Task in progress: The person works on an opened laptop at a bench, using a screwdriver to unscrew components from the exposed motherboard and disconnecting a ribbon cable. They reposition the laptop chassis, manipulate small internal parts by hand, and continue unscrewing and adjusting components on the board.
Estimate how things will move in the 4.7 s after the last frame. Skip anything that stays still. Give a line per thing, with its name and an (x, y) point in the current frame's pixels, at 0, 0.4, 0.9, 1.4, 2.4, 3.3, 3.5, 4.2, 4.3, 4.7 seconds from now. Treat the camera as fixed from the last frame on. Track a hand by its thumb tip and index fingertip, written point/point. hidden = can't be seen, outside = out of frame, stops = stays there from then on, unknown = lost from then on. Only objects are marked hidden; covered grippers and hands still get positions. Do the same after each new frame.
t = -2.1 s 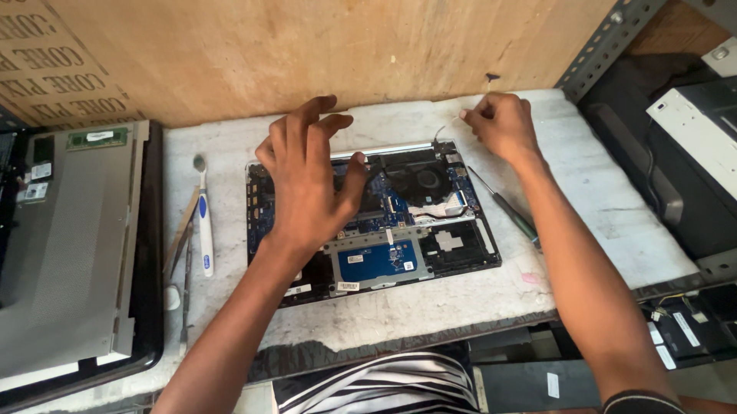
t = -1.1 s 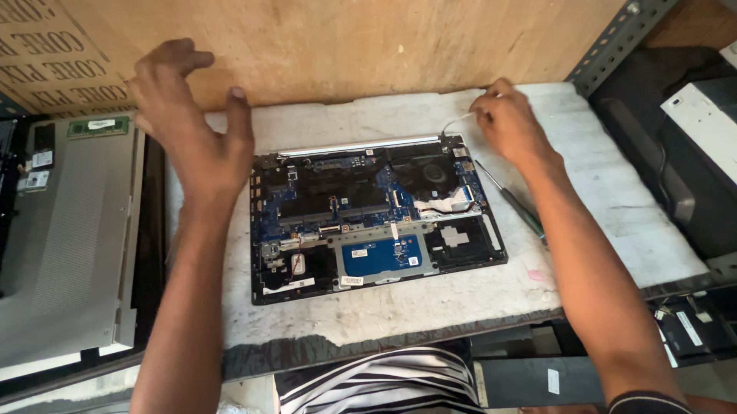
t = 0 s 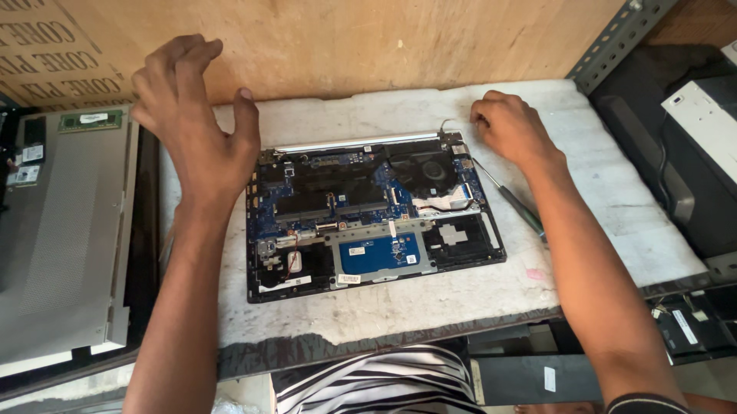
green and black screwdriver: (512, 201) (512, 201) (512, 201) (512, 201) (429, 116) (410, 115) stops
left hand: (239, 105)/(217, 53) (241, 106)/(220, 55) (242, 107)/(221, 56) (238, 107)/(218, 57) (421, 146)/(419, 132) (412, 146)/(412, 129) stops
right hand: (484, 125)/(477, 121) (486, 127)/(476, 121) (492, 125)/(476, 122) (516, 117)/(512, 113) (432, 99)/(444, 90) (405, 114)/(415, 105) (406, 115)/(414, 105) (400, 110)/(412, 102) stops

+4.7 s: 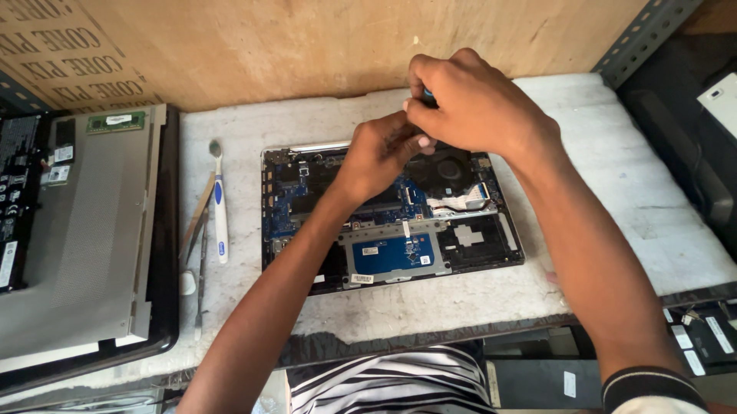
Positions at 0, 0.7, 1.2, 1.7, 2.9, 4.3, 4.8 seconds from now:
left hand: (424, 141)/(429, 127) (427, 138)/(409, 128) (419, 150)/(414, 129) (416, 151)/(417, 140) (418, 148)/(411, 130) (388, 163)/(401, 159) (391, 172)/(400, 169)
right hand: (411, 106)/(426, 96) (411, 115)/(413, 94) (402, 121)/(413, 101) (395, 122)/(420, 101) (406, 119)/(414, 99) (407, 136)/(416, 104) (409, 135)/(413, 106)

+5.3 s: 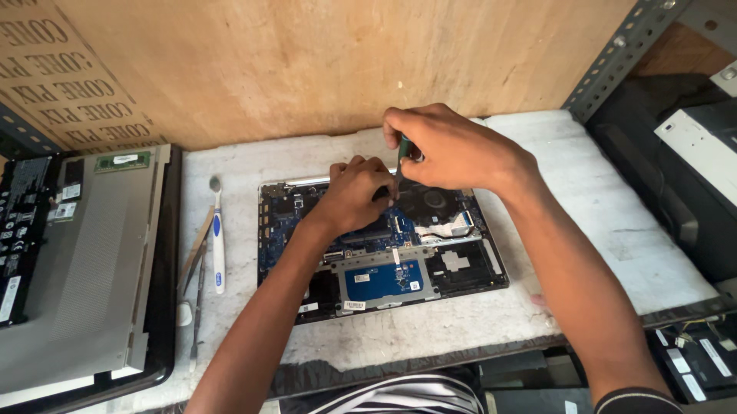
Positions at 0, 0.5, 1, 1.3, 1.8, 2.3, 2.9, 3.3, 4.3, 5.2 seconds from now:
green and black screwdriver: (402, 159) (407, 161) (409, 162) (407, 163) (407, 162) (408, 162) (407, 160) (407, 158) (417, 150) (450, 119)
left hand: (385, 205)/(390, 201) (385, 201)/(390, 196) (383, 201)/(388, 197) (378, 201)/(389, 197) (376, 203)/(388, 199) (375, 204)/(387, 199) (376, 201)/(387, 199) (375, 203)/(387, 198) (402, 199)/(395, 192) (152, 172)/(157, 160)
right hand: (412, 164)/(401, 143) (417, 156)/(410, 135) (420, 158)/(413, 139) (419, 160)/(410, 142) (419, 159)/(411, 140) (397, 162)/(410, 142) (407, 158)/(407, 139) (414, 158)/(409, 139) (424, 145)/(421, 123) (459, 108)/(467, 88)

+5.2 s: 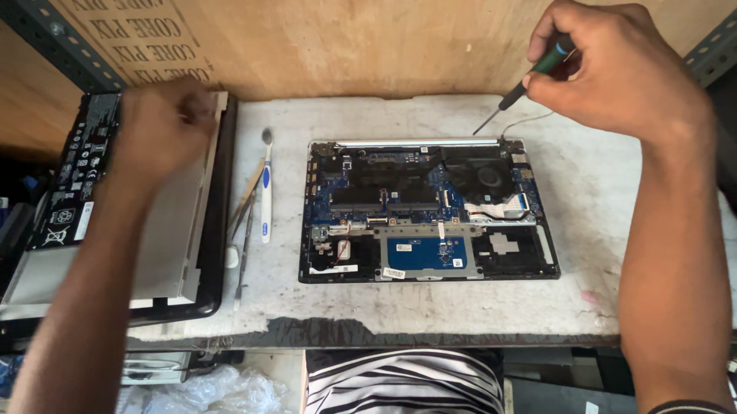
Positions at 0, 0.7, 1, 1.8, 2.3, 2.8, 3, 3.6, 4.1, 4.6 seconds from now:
green and black screwdriver: (518, 91) (517, 92) (519, 92) (537, 93) (553, 115) (546, 115) (545, 116) (535, 110) (526, 107) (525, 111)
left hand: (208, 119)/(213, 107) (191, 121)/(194, 105) (180, 103)/(197, 90) (519, 133)/(521, 123) (528, 149)/(528, 137) (524, 145)/(526, 133) (523, 145)/(522, 135) (526, 134)/(527, 122) (523, 139)/(519, 121) (529, 139)/(509, 120)
right hand: (532, 79)/(545, 57) (531, 83)/(543, 59) (533, 81)/(545, 57) (533, 98)/(544, 73) (548, 120)/(558, 101) (542, 119)/(552, 98) (539, 121)/(550, 100) (523, 103)/(536, 85) (513, 98)/(536, 87) (508, 97)/(539, 92)

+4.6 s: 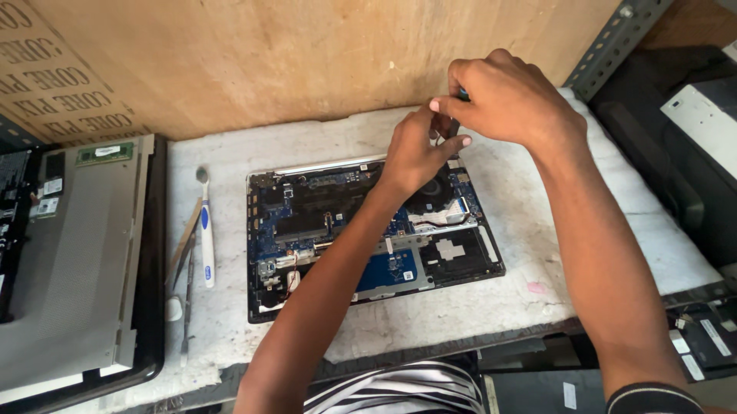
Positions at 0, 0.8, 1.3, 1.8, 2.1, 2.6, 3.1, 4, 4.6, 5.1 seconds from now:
left hand: (467, 142)/(446, 126) (446, 118)/(435, 104) (237, 103)/(235, 95) (245, 121)/(242, 114) (250, 124)/(249, 117) (254, 126)/(252, 120) (264, 128)/(260, 123) stops
right hand: (438, 106)/(466, 98) (449, 108)/(463, 99) (450, 111)/(463, 92) (461, 119)/(453, 97) (441, 106)/(467, 93) (453, 119)/(458, 98) (454, 110)/(462, 103) (450, 111)/(462, 101) (438, 109)/(467, 97) (456, 120)/(448, 101)

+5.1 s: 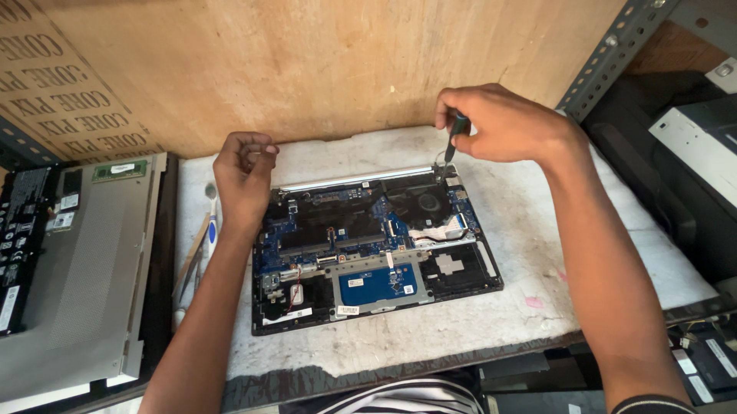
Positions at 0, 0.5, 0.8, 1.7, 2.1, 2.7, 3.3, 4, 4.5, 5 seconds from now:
green and black screwdriver: (453, 144) (454, 140) (453, 141) (455, 136) (417, 133) (399, 134) (402, 128) (404, 126) (415, 116) (424, 112)
left hand: (270, 147)/(267, 142) (270, 147)/(267, 142) (269, 147)/(266, 142) (277, 156)/(278, 144) (334, 189)/(333, 168) (353, 186)/(345, 171) (336, 173)/(336, 168) (341, 174)/(344, 165) (147, 183)/(149, 175) (139, 183)/(135, 183)
right hand: (455, 140)/(446, 122) (438, 124)/(459, 116) (452, 134)/(448, 114) (459, 126)/(462, 109) (424, 121)/(436, 105) (409, 120)/(422, 107) (412, 115)/(423, 103) (416, 111)/(430, 100) (430, 98)/(445, 89) (436, 99)/(449, 84)

